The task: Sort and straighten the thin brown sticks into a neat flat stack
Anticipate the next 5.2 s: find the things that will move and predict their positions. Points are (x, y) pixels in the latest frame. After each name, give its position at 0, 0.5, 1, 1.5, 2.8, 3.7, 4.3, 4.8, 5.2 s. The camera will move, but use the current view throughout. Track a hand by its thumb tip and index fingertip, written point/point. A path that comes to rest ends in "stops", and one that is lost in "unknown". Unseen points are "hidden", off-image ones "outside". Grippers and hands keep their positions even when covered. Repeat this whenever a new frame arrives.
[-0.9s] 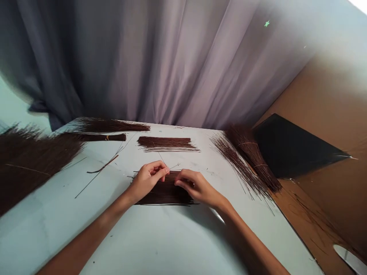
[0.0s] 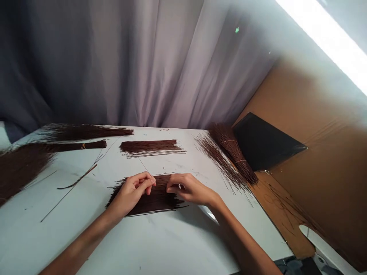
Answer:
thin brown stick: (151, 178) (153, 179) (152, 181) (157, 188) (145, 172) hidden hidden hidden hidden
thin brown stick: (169, 188) (173, 179) (174, 179) (165, 178) (154, 183) hidden hidden hidden hidden
thin brown stick: hidden hidden hidden hidden hidden hidden hidden (173, 148) (164, 178)
left hand: (156, 178)/(155, 187) (159, 180)/(158, 185) (158, 183)/(157, 190) (163, 188)/(160, 193) (146, 167)/(144, 173) (153, 184)/(152, 188) (151, 179)/(153, 185) (148, 174)/(153, 176) (150, 171)/(149, 177)
right hand: (170, 191)/(171, 196) (176, 179)/(175, 183) (175, 179)/(175, 184) (169, 178)/(161, 175) (157, 187)/(153, 190) (193, 154)/(192, 152) (166, 150)/(164, 152) (171, 152)/(170, 152) (166, 180)/(164, 185)

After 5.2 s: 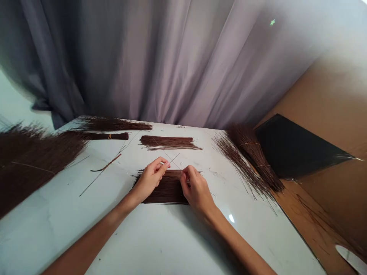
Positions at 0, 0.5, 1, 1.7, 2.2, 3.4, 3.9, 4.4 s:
thin brown stick: (169, 163) (169, 163) (168, 161) (183, 186) (182, 189) (173, 170) (172, 175) (177, 183)
thin brown stick: (183, 171) (182, 173) (183, 173) (185, 174) (187, 170) (195, 169) (193, 172) (185, 171)
left hand: (171, 163)/(169, 169) (171, 164)/(170, 169) (170, 161)/(168, 167) (184, 185)/(179, 194) (185, 190)/(178, 198) (179, 171)/(178, 178) (180, 177)/(176, 184) (183, 185)/(176, 190)
right hand: (185, 174)/(183, 179) (185, 175)/(183, 181) (184, 176)/(183, 182) (186, 173)/(187, 178) (189, 175)/(188, 180) (201, 171)/(196, 176) (198, 173)/(194, 177) (189, 173)/(182, 172)

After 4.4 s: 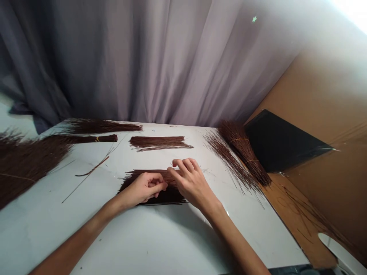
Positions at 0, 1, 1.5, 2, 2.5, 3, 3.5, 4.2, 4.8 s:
thin brown stick: (164, 183) (161, 176) (163, 167) (237, 158) hidden hidden hidden hidden hidden
thin brown stick: (171, 171) (184, 167) (173, 176) (237, 158) hidden hidden hidden hidden hidden
thin brown stick: hidden hidden hidden hidden hidden hidden hidden (174, 166) (169, 172)
left hand: (169, 185)/(163, 191) (166, 176)/(163, 181) (161, 169)/(162, 167) (161, 178)/(161, 181) (161, 176)/(161, 181) (160, 179)/(160, 185) (158, 179)/(158, 186) (157, 165)/(161, 167) (159, 165)/(160, 173)
right hand: (176, 173)/(169, 173) (185, 170)/(179, 169) (173, 174)/(174, 179) (238, 155)/(236, 156) (237, 159)/(235, 161) (169, 148)/(167, 149) (170, 141)/(168, 144) (175, 168)/(175, 169) (169, 173)/(169, 175)

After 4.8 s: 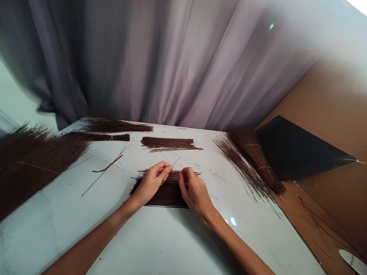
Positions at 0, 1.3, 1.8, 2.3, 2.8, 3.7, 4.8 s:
thin brown stick: (171, 167) (179, 181) (177, 181) (176, 176) (175, 175) (174, 177) (177, 182)
thin brown stick: (181, 173) (189, 173) (185, 180) (188, 189) (196, 173) (193, 172) (188, 173)
left hand: (172, 166)/(172, 174) (183, 182)/(179, 191) (180, 183)/(173, 193) (181, 181)/(175, 191) (180, 176)/(178, 188) (181, 178)/(179, 186) (183, 181)/(179, 187)
right hand: (181, 175)/(181, 177) (189, 176)/(188, 182) (189, 181)/(186, 186) (192, 186)/(189, 192) (202, 174)/(195, 179) (201, 175)/(192, 177) (195, 174)/(187, 174)

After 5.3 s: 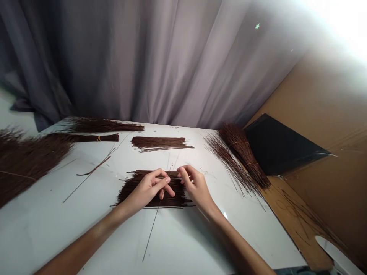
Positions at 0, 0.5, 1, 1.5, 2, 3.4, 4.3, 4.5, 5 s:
thin brown stick: (158, 206) (169, 212) (166, 175) (236, 159) hidden hidden hidden hidden hidden
thin brown stick: (179, 171) (177, 174) (169, 179) (236, 159) hidden hidden hidden hidden hidden
thin brown stick: hidden hidden hidden hidden hidden hidden (162, 167) (161, 167) (169, 183)
left hand: (172, 177)/(168, 183) (176, 184)/(171, 188) (168, 171)/(166, 170) (165, 183)/(164, 186) (165, 179)/(165, 184) (164, 203)/(163, 184) (163, 167)/(162, 175) (163, 167)/(162, 174) (172, 182)/(168, 192)
right hand: (181, 168)/(178, 175) (179, 168)/(175, 174) (171, 182)/(169, 178) (237, 160)/(235, 160) (209, 155)/(207, 154) (178, 142)/(176, 145) (175, 182)/(174, 183) (174, 182)/(173, 184) (177, 173)/(177, 180)

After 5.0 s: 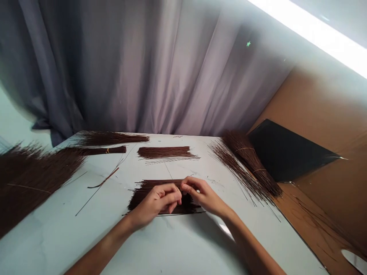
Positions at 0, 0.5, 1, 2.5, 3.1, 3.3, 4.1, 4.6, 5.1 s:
thin brown stick: (178, 192) (185, 203) (184, 206) (172, 184) (173, 191) (175, 191) (173, 187) (161, 208) (163, 209)
thin brown stick: (182, 186) (188, 185) (192, 190) (193, 180) (169, 182) (176, 181) (186, 178) (189, 176) (187, 178)
left hand: (181, 191)/(177, 202) (185, 198)/(180, 210) (187, 204)/(181, 216) (180, 186)/(176, 194) (181, 189)/(176, 199) (181, 189)/(179, 196) (178, 185)/(175, 192) (177, 183)/(174, 189) (178, 186)/(174, 193)
right hand: (184, 182)/(185, 190) (190, 188)/(191, 194) (197, 196)/(194, 204) (197, 182)/(192, 187) (178, 187)/(168, 180) (182, 183)/(175, 179) (190, 179)/(182, 174) (191, 173)/(188, 180) (187, 175)/(186, 182)

